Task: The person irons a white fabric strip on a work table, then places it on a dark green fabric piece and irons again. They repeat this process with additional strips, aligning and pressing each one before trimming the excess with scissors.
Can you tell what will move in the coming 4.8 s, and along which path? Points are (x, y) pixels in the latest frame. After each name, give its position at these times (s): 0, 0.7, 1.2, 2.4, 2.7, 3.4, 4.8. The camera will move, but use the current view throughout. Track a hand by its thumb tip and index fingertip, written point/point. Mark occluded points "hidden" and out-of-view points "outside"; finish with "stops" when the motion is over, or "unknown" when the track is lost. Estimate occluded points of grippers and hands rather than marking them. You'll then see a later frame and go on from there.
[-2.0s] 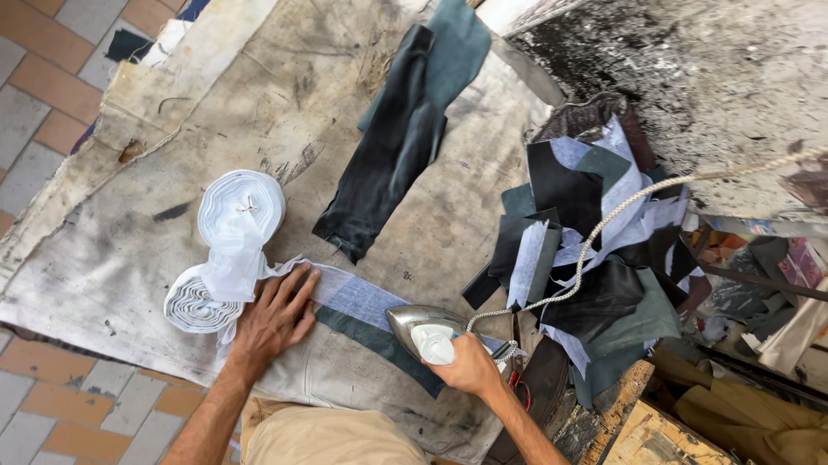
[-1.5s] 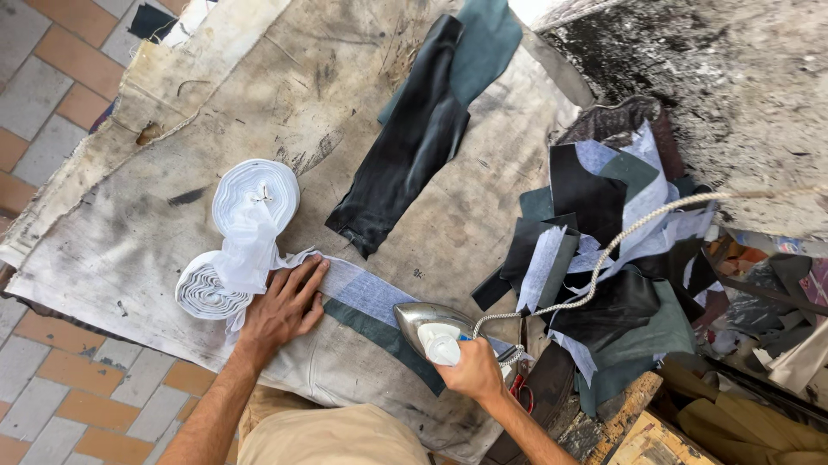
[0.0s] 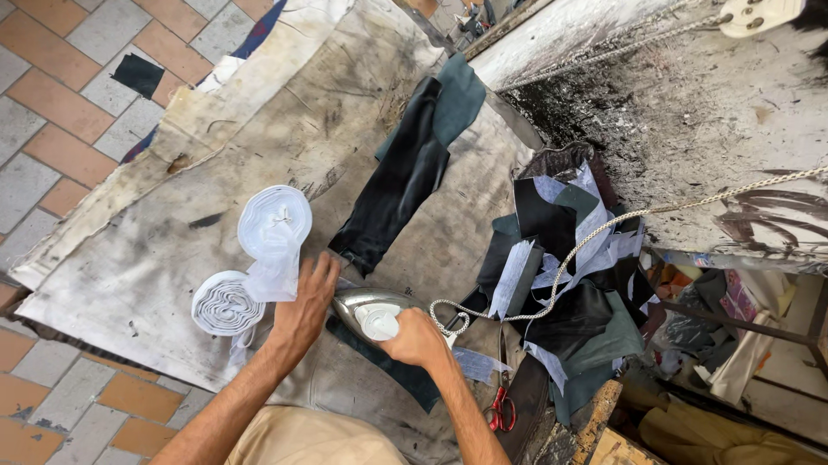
white electric iron: (382, 320) (384, 320) (388, 319) outside outside (504, 455) (442, 357)
white fabric strip from the roll: (276, 276) (261, 294) (257, 320) stops
left hand: (314, 300)/(332, 262) (314, 351)/(308, 344) (314, 375)/(323, 326) (402, 355)/(417, 317) (396, 354)/(420, 323) (384, 343)/(399, 309) (358, 345)/(368, 314)
right hand: (375, 338)/(382, 330) (376, 333)/(384, 333) (369, 330)/(382, 325) (538, 463)/outside (556, 451)/outside (483, 439)/(491, 435) (420, 383)/(427, 386)

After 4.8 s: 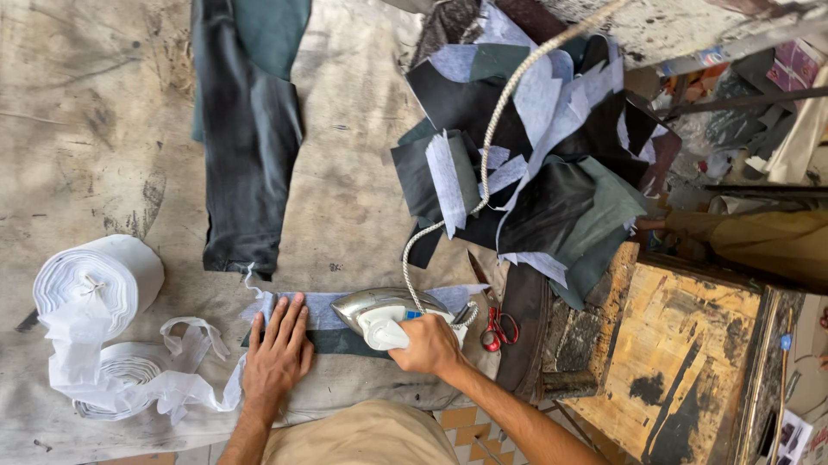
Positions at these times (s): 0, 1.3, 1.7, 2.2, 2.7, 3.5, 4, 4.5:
white electric iron: (392, 318) (578, 347) (590, 362) stops
white fabric strip from the roll: (149, 390) (149, 390) (131, 377) (233, 391) (342, 364) (332, 317) (289, 393) (356, 357)
left hand: (309, 333)/(306, 298) (326, 309)/(338, 270) (265, 344)/(234, 320) (296, 391)/(291, 379) (273, 349)/(263, 322) (173, 297)/(173, 283) outside (215, 336)/(235, 316)
right hand: (392, 341)/(403, 340) (590, 361)/(583, 342) (495, 354)/(493, 339) (305, 409)/(303, 365) (437, 373)/(432, 364) (447, 338)/(442, 324) (521, 403)/(523, 394) (461, 352)/(463, 340)

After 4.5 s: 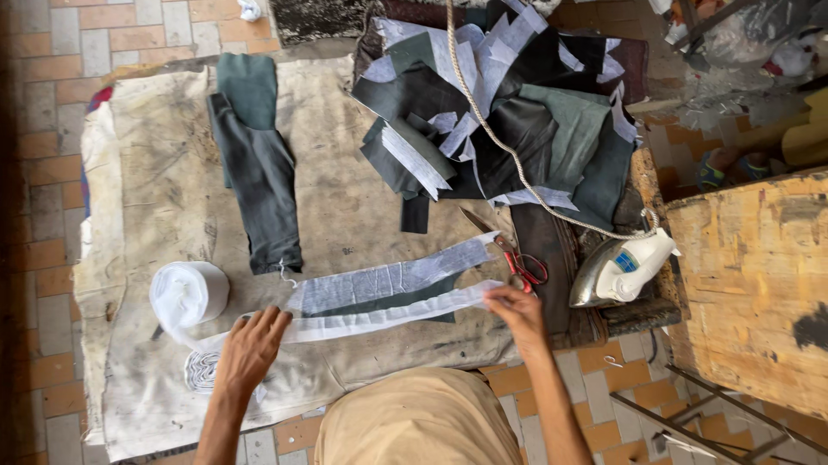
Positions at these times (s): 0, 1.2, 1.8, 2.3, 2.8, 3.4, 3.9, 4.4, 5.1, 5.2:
left hand: (278, 332)/(287, 311) (276, 323)/(261, 300) (286, 329)/(266, 294) (276, 319)/(254, 281) (277, 315)/(260, 275) (278, 324)/(257, 283) (277, 336)/(299, 308) (268, 336)/(308, 294) stops
right hand: (481, 296)/(481, 286) (453, 293)/(453, 275) (467, 298)/(467, 276) (461, 299)/(461, 276) (463, 297)/(464, 275) (459, 298)/(459, 276) (460, 294)/(461, 272) stops

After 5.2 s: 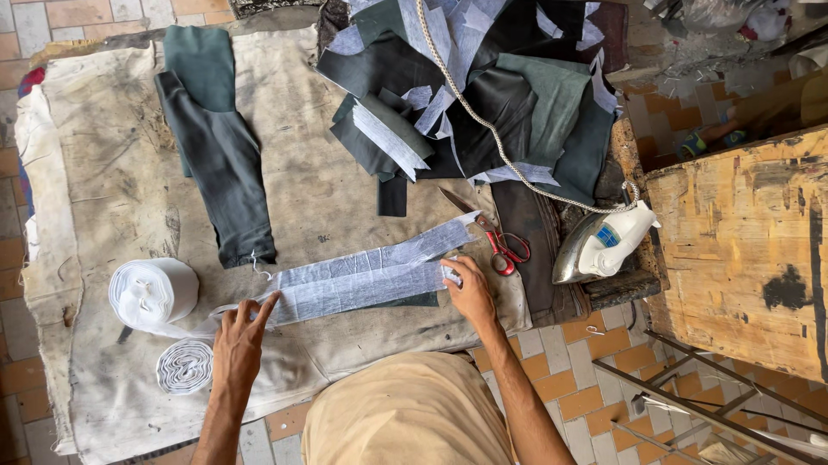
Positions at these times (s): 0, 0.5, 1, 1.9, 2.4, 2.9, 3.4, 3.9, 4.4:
white electric iron: (604, 244) (604, 244) (604, 244) (604, 244) (604, 244) (604, 244) (604, 244) (600, 243) (477, 306)
white fabric strip from the roll: (360, 291) (355, 300) (343, 299) (341, 298) (341, 306) (347, 304) (350, 299) (352, 295) (343, 293)
left hand: (245, 330)/(279, 284) (235, 329)/(279, 285) (213, 331)/(246, 280) (258, 304)/(239, 275) (258, 309)/(230, 269) (256, 308)/(257, 303) (254, 315)/(266, 285) (256, 321)/(269, 286) (262, 313)/(266, 282)
right hand: (438, 275)/(438, 251) (440, 292)/(441, 268) (424, 293)/(426, 269) (424, 291)/(423, 270) (426, 295)/(433, 280) (429, 296)/(425, 285) (439, 302)/(437, 274) (623, 271)/(606, 243) (474, 317)/(492, 299)

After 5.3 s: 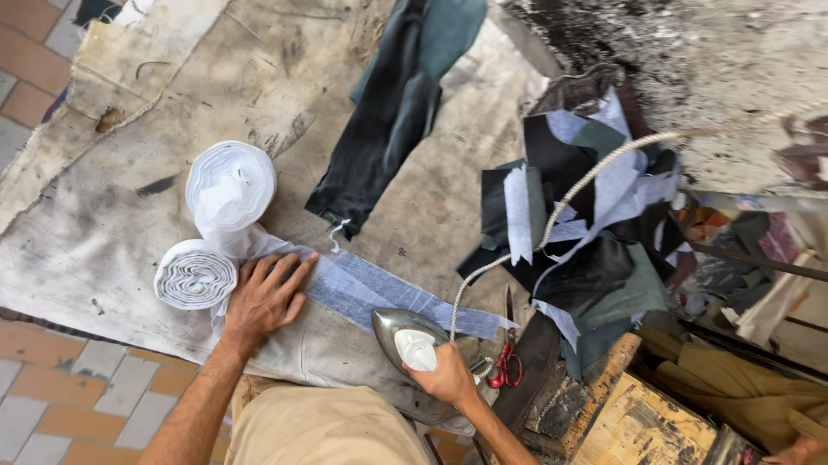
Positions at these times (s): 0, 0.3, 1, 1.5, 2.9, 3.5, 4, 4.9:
white electric iron: (419, 347) (418, 350) (415, 344) (414, 334) (358, 302) (359, 305) (357, 306) (371, 309)
white fabric strip from the roll: (343, 294) (339, 300) (341, 294) (339, 289) (301, 264) (301, 247) (301, 250) (307, 257)
left hand: (306, 289)/(315, 249) (309, 290)/(316, 254) (303, 283)/(315, 251) (306, 274)/(315, 244) (296, 282)/(303, 247) (289, 266)/(301, 232) (288, 230)/(301, 201) (293, 228)/(307, 200)
right hand: (405, 366)/(412, 360) (400, 375)/(410, 375) (404, 359)/(413, 351) (415, 342)/(421, 331) (358, 317)/(366, 315) (355, 300)/(366, 296) (354, 298)/(359, 294) (375, 316)/(381, 303)

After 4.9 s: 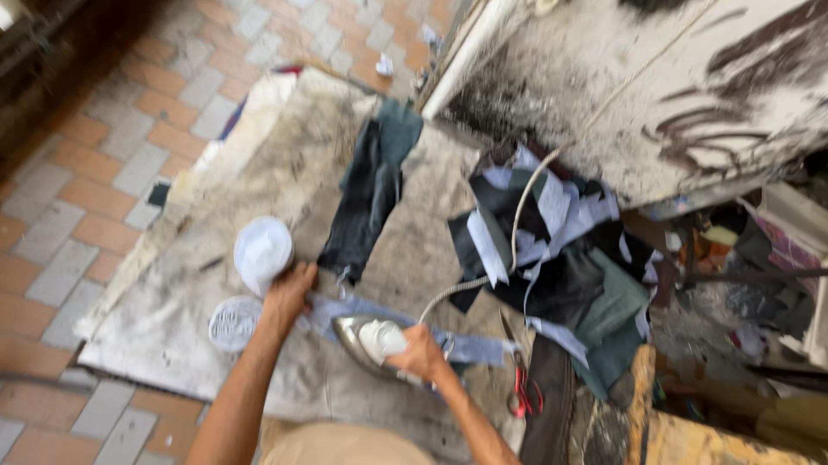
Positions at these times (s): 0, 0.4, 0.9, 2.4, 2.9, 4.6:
white electric iron: (379, 345) (380, 351) (375, 352) (545, 461) outside outside
white fabric strip from the roll: (323, 318) (327, 319) (330, 331) (382, 350) (377, 351) (382, 357)
left hand: (310, 298)/(318, 270) (314, 305)/(319, 277) (314, 315)/(319, 282) (317, 300)/(308, 287) (282, 332)/(283, 313) unknown
right hand: (385, 357)/(389, 349) (380, 350)/(387, 348) (378, 359)/(385, 359) (536, 437)/(540, 457) (606, 443)/(614, 463) (526, 389)/(542, 379)

